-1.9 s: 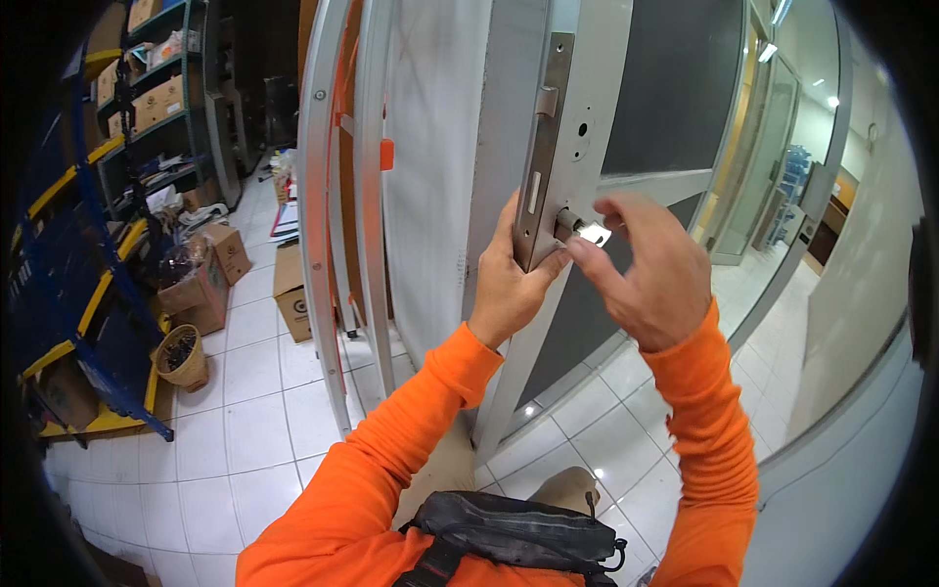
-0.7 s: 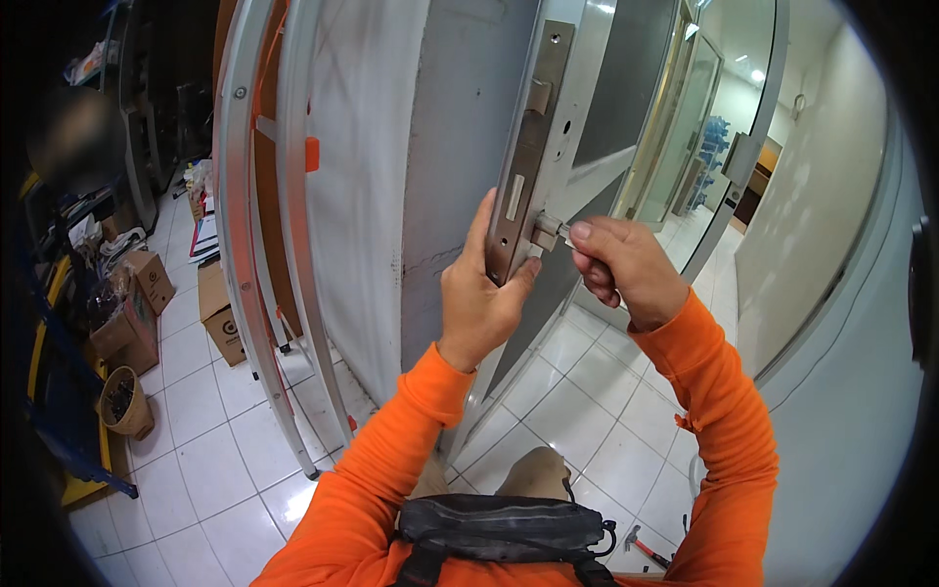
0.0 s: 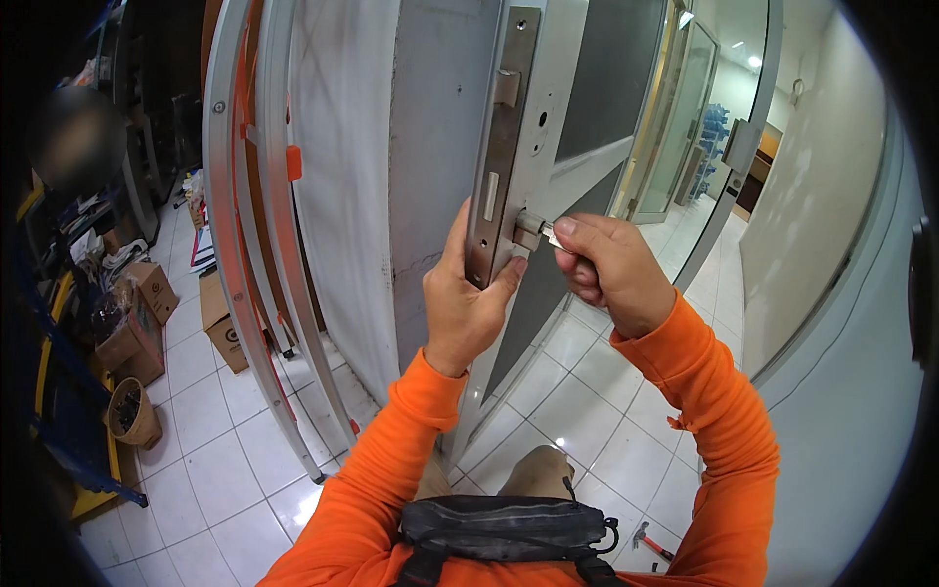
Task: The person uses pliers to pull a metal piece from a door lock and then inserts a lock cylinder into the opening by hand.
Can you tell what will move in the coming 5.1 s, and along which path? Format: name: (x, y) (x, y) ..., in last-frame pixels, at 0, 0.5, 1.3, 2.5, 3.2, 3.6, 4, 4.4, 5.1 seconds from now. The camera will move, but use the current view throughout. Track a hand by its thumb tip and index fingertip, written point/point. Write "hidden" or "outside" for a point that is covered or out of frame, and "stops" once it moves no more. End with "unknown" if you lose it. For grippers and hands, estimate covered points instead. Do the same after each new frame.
silver key: (553, 233) (553, 229) (568, 232) (485, 184) (496, 180) (497, 182) (496, 190) (481, 189) (458, 192)
metal lock cylinder: (528, 229) (529, 227) (539, 228) (462, 182) (471, 181) (470, 184) (469, 187) (458, 187) (434, 189)
left hand: (519, 262)/(475, 198) (518, 260)/(477, 191) (524, 262)/(479, 192) (458, 215)/(433, 166) (462, 216)/(442, 174) (461, 219)/(432, 166) (461, 221)/(436, 173) (456, 223)/(430, 171) (453, 202)/(423, 180)
right hand: (563, 227)/(565, 266) (562, 229)/(569, 273) (568, 235)/(584, 262) (487, 176)/(498, 213) (490, 190)/(514, 213) (487, 190)/(516, 207) (495, 180)/(505, 218) (479, 185)/(494, 226) (479, 381)/(486, 351)

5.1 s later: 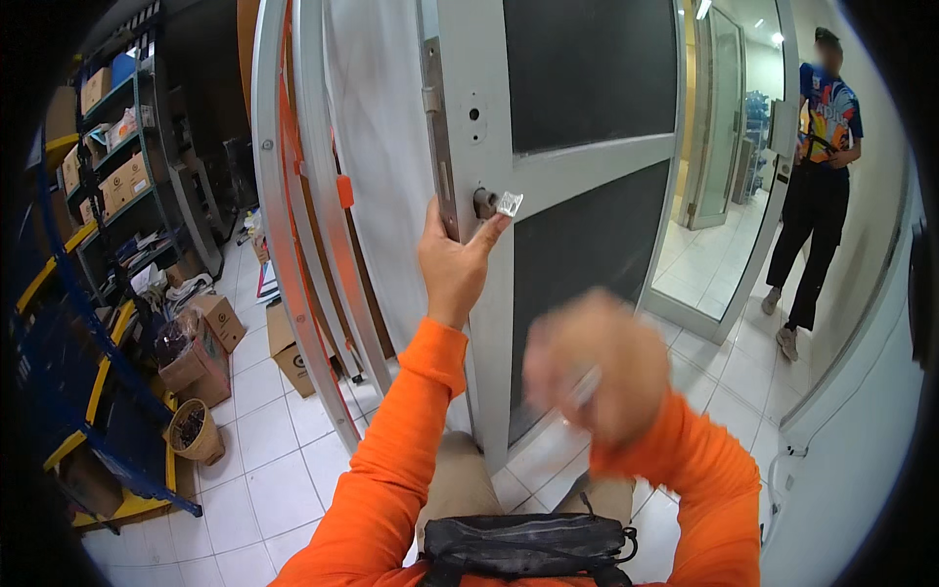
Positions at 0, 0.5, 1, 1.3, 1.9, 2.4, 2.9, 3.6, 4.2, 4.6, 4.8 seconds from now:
silver key: (508, 204) (509, 197) (517, 196) (521, 194) (530, 195) (536, 193) (538, 193) (535, 194) stops
metal lock cylinder: (484, 203) (490, 198) (497, 198) (502, 198) (507, 199) (513, 200) (514, 197) (515, 199) (509, 200) stops
left hand: (503, 214)/(473, 195) (496, 213)/(479, 192) (503, 215)/(479, 187) (506, 217)/(479, 184) (507, 217)/(475, 176) (511, 217)/(476, 177) (511, 217)/(486, 183) (527, 212)/(484, 183) (516, 216)/(494, 193) stops
right hand: (525, 380)/(533, 351) (506, 202)/(520, 214) (512, 200)/(526, 216) (513, 194)/(530, 231) (523, 196)/(540, 237) (525, 198)/(547, 237) (525, 193)/(548, 234) (523, 196)/(545, 225) (522, 197)/(548, 234) (522, 192)/(539, 234) (516, 196)/(536, 234)

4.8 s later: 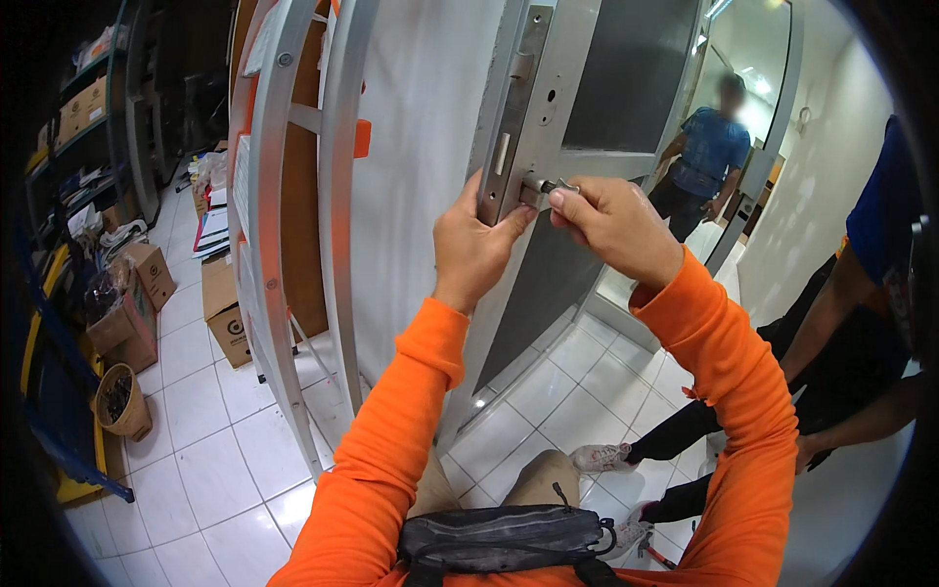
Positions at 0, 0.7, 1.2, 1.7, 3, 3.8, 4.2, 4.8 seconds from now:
silver key: (558, 188) (559, 190) (561, 195) (572, 196) (645, 251) (646, 252) (645, 242) (641, 244)
metal lock cylinder: (533, 189) (536, 191) (538, 192) (547, 196) (619, 242) (624, 244) (615, 234) (616, 237)
left hand: (531, 209)/(511, 176) (536, 210)/(513, 173) (539, 209)/(509, 169) (543, 229)/(506, 167) (593, 301)/(572, 194) (595, 303)/(587, 224) (593, 295)/(577, 217) (587, 293)/(569, 214)
right hand: (557, 189)/(565, 230) (553, 199)/(574, 213) (561, 185)/(570, 222) (567, 208)/(592, 222) (646, 257)/(668, 240) (648, 265)/(673, 253) (643, 247)/(630, 281) (646, 250)/(652, 247)

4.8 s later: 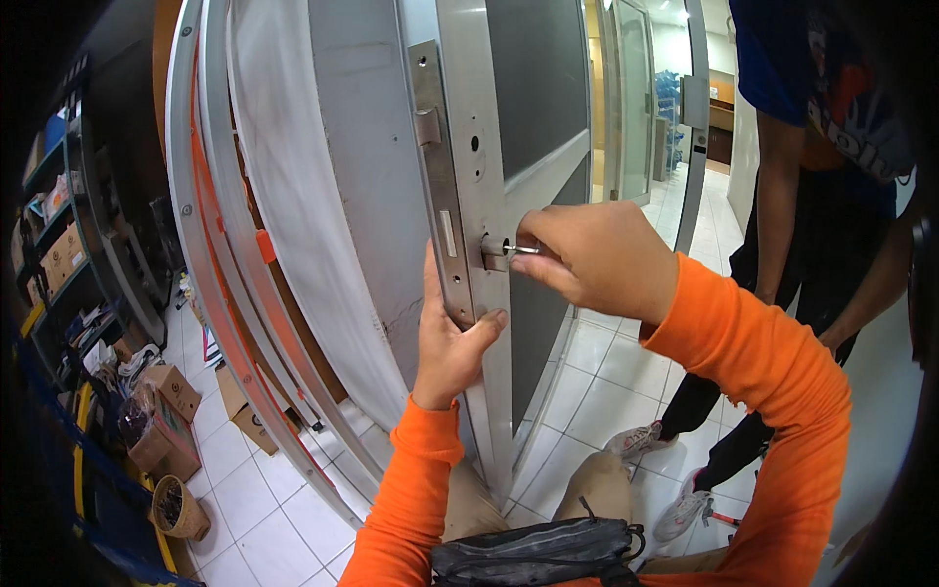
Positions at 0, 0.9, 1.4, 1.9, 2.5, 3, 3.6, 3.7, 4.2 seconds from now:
silver key: (524, 249) (523, 250) (530, 250) (538, 250) (524, 249) (529, 250) (537, 241) (537, 245) (542, 256)
metal lock cylinder: (496, 252) (498, 252) (500, 252) (506, 251) (505, 250) (510, 252) stops
left hand: (499, 313)/(458, 244) (504, 317)/(443, 225) (506, 320)/(448, 222) (515, 302)/(444, 216) (508, 284)/(457, 209) (511, 286)/(456, 213) (469, 256)/(468, 218) (471, 256)/(457, 211) (476, 260)/(450, 199)
right hand: (530, 253)/(540, 247) (520, 236)/(546, 293) (536, 261)/(533, 237) (542, 268)/(552, 244) (552, 252)/(554, 248) (546, 253)/(549, 245) (557, 245)/(555, 236) (557, 244)/(556, 233) (561, 258)/(555, 238)

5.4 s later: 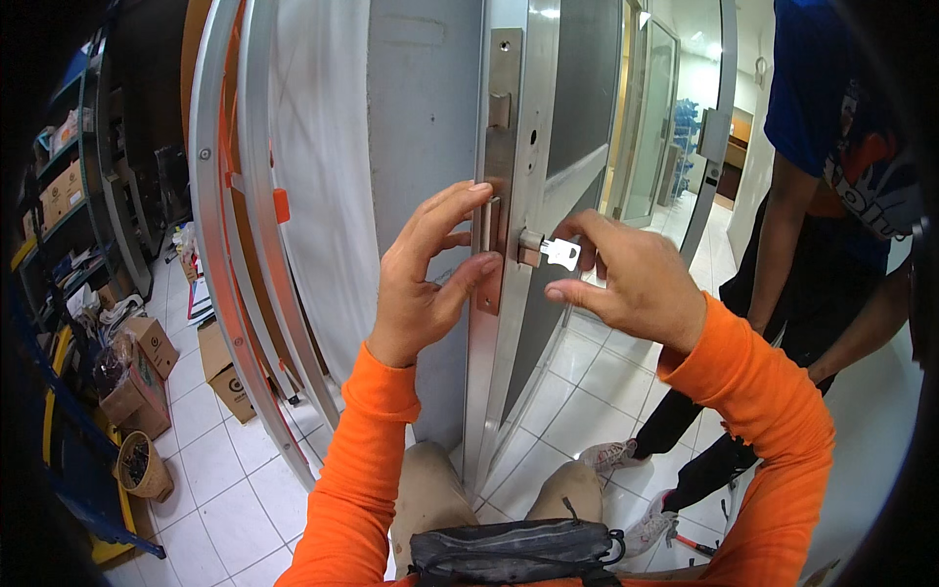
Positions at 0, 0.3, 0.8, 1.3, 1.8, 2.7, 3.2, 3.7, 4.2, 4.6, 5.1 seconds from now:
silver key: (562, 252) (556, 254) (554, 247) (565, 251) (552, 249) (559, 251) (566, 251) (535, 239) (567, 250) (583, 253) (578, 255)
metal lock cylinder: (530, 247) (531, 248) (527, 247) (540, 248) (530, 247) (532, 247) (536, 247) (515, 242) (543, 249) (560, 252) (552, 253)
left hand: (486, 255)/(482, 188) (490, 254)/(490, 187) (485, 250)/(480, 185) (517, 268)/(474, 202) (519, 284)/(465, 215) (518, 280)/(468, 217) (517, 280)/(469, 215) (510, 267)/(461, 206) (534, 278)/(480, 209) (546, 288)/(495, 217) (541, 287)/(494, 218)
right hand: (553, 270)/(573, 269) (561, 257)/(578, 242) (554, 233)/(558, 284) (569, 261)/(577, 228) (558, 255)/(570, 232) (551, 254)/(579, 253) (560, 260)/(591, 258) (531, 247)/(556, 238) (563, 258)/(588, 254) (582, 268)/(612, 264) (580, 272)/(616, 272)

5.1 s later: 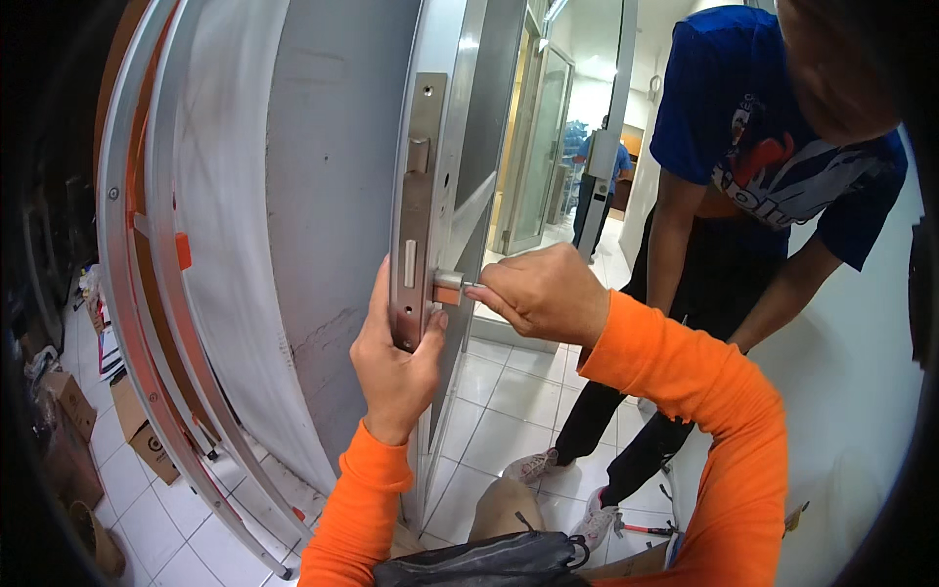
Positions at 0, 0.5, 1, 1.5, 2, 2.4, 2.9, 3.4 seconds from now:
silver key: (472, 286) (495, 285) (491, 281) (481, 278) (468, 281) (434, 271) (447, 279) (448, 275)
metal lock cylinder: (448, 286) (464, 287) (463, 284) (453, 282) (433, 281) (410, 275) stops
left hand: (440, 319)/(391, 257) (443, 323)/(402, 260) (438, 315)/(397, 271) (429, 313)/(389, 272) (415, 303)/(372, 268) (400, 299)/(359, 274) (402, 304)/(360, 275) (395, 304)/(349, 267)
right hand: (476, 301)/(510, 298) (490, 298)/(523, 294) (485, 294)/(518, 288) (476, 292)/(512, 286) (448, 303)/(482, 287) (438, 281)/(460, 272) (451, 286)/(472, 278) (446, 285)/(469, 276)

